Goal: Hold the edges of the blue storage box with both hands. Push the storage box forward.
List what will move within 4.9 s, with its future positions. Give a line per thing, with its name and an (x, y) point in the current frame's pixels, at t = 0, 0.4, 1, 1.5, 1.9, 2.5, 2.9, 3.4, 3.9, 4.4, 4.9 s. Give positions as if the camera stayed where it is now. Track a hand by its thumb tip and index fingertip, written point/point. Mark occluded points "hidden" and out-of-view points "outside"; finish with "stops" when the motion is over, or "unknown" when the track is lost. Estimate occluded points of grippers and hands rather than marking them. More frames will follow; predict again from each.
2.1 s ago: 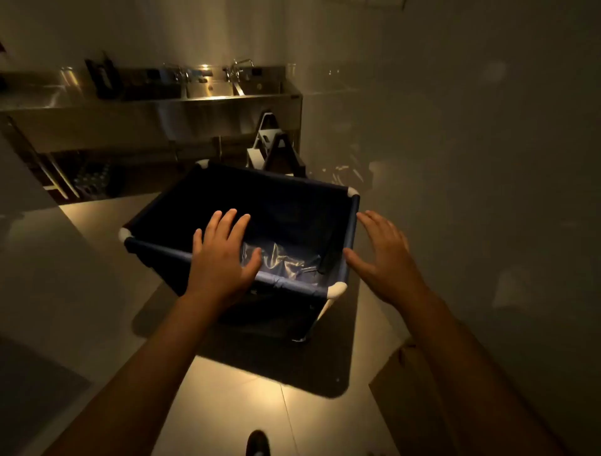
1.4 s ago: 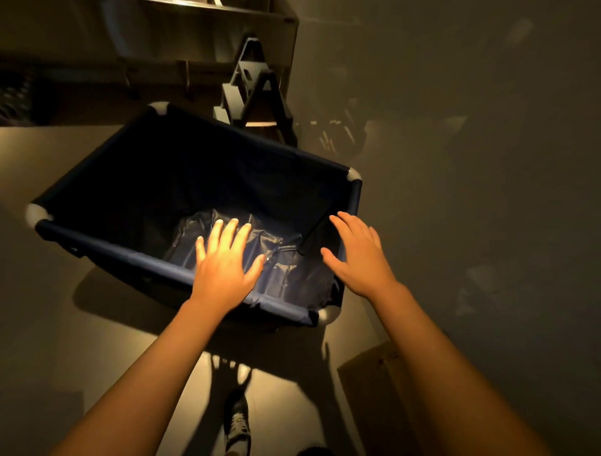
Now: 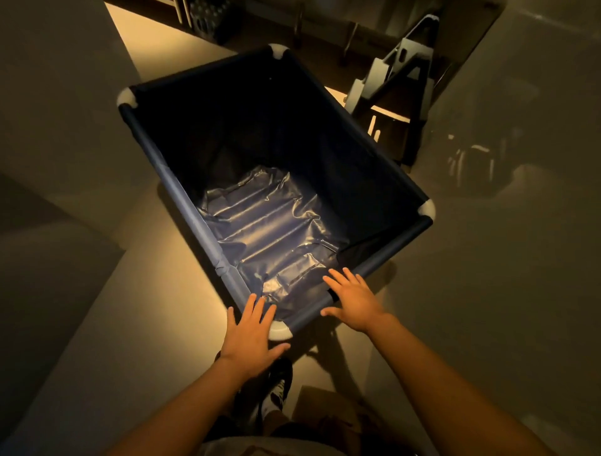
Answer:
blue fabric storage box: (270, 186) (269, 182) (271, 162) (271, 147) (270, 138) (264, 142) (260, 127) (253, 114) (252, 101) (263, 89) (270, 78)
left hand: (288, 340)/(273, 302) (280, 331)/(264, 303) (251, 292)/(241, 262) (249, 273)/(237, 249) (275, 249)/(262, 225) (281, 241)/(275, 216) (267, 213)/(264, 194) (270, 191)/(259, 175) (259, 176)/(251, 157) (250, 147)/(242, 136) (247, 119)/(240, 112)
right hand: (321, 309)/(326, 274) (320, 303)/(325, 277) (293, 274)/(304, 250) (276, 256)/(282, 234) (320, 235)/(324, 211) (350, 205)/(356, 187) (348, 189)/(347, 179) (354, 170)/(352, 163) (342, 152)/(344, 151) (332, 143)/(335, 137) (326, 128)/(328, 121)

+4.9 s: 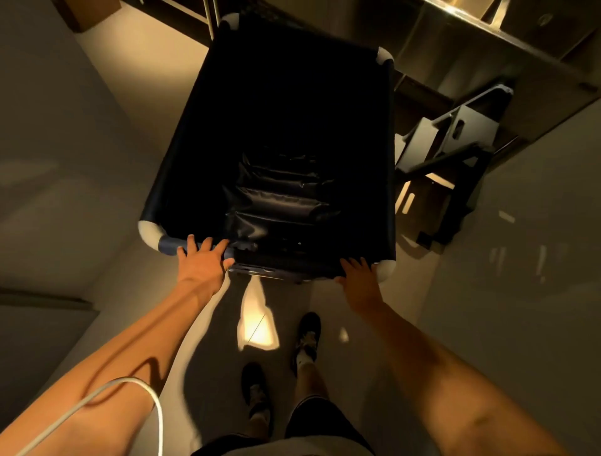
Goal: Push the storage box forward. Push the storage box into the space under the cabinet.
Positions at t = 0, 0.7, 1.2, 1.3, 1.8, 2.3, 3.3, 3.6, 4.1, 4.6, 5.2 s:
blue fabric storage box: (286, 153) (295, 107) (284, 82) (282, 75) (261, 39) (245, 12) outside outside outside outside outside
left hand: (230, 259)/(224, 240) (247, 205)/(239, 191) (259, 182)/(249, 168) (259, 175)/(249, 161) (259, 135)/(248, 126) (255, 106)/(243, 94) (248, 72)/(234, 60) (237, 54)/(222, 49) (212, 26)/(200, 29) (187, 9)/(176, 11) outside
right hand: (337, 275)/(343, 259) (345, 220)/(346, 207) (350, 181)/(348, 170) (349, 171)/(348, 161) (341, 128)/(338, 118) (331, 95)/(328, 84) (301, 34)/(299, 32) (288, 19)/(286, 20) outside outside outside

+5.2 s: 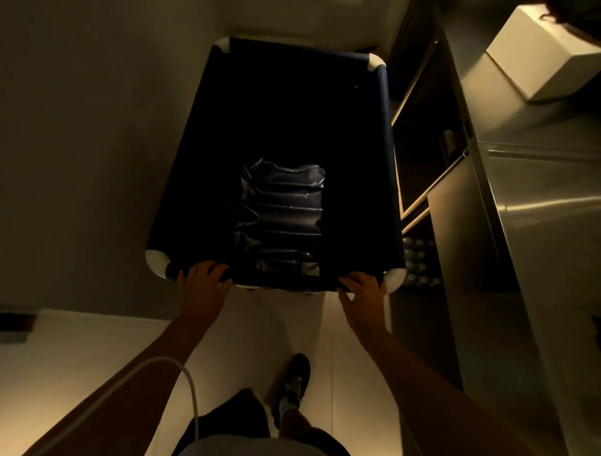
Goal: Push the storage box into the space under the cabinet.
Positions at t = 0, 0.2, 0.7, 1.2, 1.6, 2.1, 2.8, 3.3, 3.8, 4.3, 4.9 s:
blue fabric storage box: (285, 167) (286, 153) (279, 115) (264, 77) (263, 57) (265, 26) outside outside outside outside outside
left hand: (227, 285)/(222, 271) (231, 268)/(226, 256) (243, 224)/(239, 214) (246, 176)/(244, 168) (246, 151)/(245, 145) (244, 114)/(241, 111) (238, 76)/(236, 73) (235, 55)/(234, 51) (236, 52)/(234, 48) (231, 63)/(230, 61) (223, 76)/(224, 74)
right hand: (341, 292)/(341, 281) (342, 269)/(343, 260) (343, 219)/(343, 210) (339, 173)/(341, 167) (334, 148)/(335, 142) (327, 110)/(327, 105) (316, 76)/(315, 72) (312, 62)/(310, 56) (310, 57)/(308, 53) (308, 70)/(307, 66) (302, 87)/(301, 83)

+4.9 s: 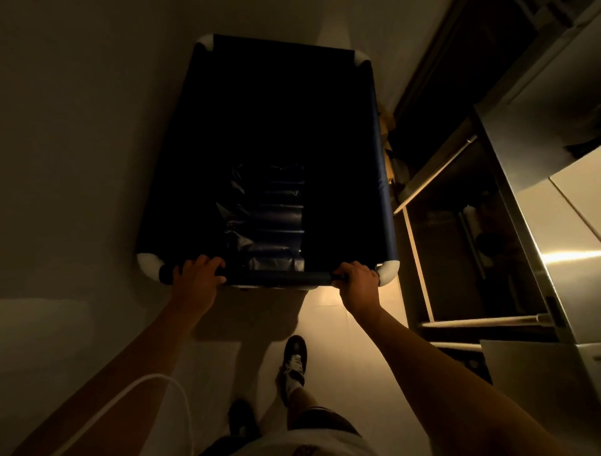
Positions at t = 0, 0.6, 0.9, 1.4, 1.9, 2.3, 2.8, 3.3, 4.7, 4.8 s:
blue fabric storage box: (274, 163) (273, 213) (273, 240) (266, 277) (240, 293) (239, 288) (239, 244) (239, 193) (247, 99) (247, 93)
left hand: (222, 277)/(223, 268) (201, 324)/(203, 309) (187, 353)/(190, 336) (170, 412)/(171, 388) (175, 444)/(173, 425) (178, 441)/(176, 422) (187, 385)/(183, 369) (192, 319)/(190, 308) (204, 204)/(201, 196) (205, 196)/(202, 189)
right hand: (336, 282)/(334, 276) (325, 351)/(321, 342) (319, 393)/(312, 378) (310, 440)/(306, 431) (322, 436)/(319, 428) (326, 426)/(321, 419) (324, 375)/(319, 368) (317, 315)/(313, 307) (309, 203)/(306, 196) (309, 196)/(305, 189)

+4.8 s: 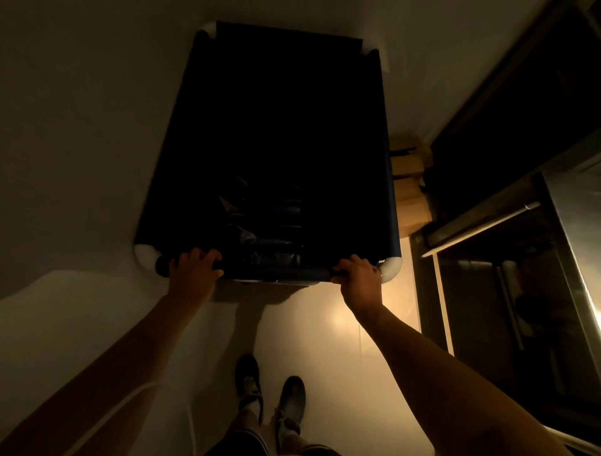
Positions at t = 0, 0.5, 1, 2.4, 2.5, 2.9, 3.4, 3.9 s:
blue fabric storage box: (277, 156) (281, 124) (281, 126) (272, 119) stops
left hand: (219, 273)/(217, 262) (225, 233)/(223, 224) (225, 233)/(224, 225) (226, 232)/(224, 227) stops
right hand: (339, 279)/(335, 272) (338, 240)/(335, 234) (337, 239)/(336, 233) (337, 241)/(333, 236) (338, 242)/(333, 237) (341, 245)/(334, 240) (340, 247)/(334, 242) (339, 242)/(333, 237)

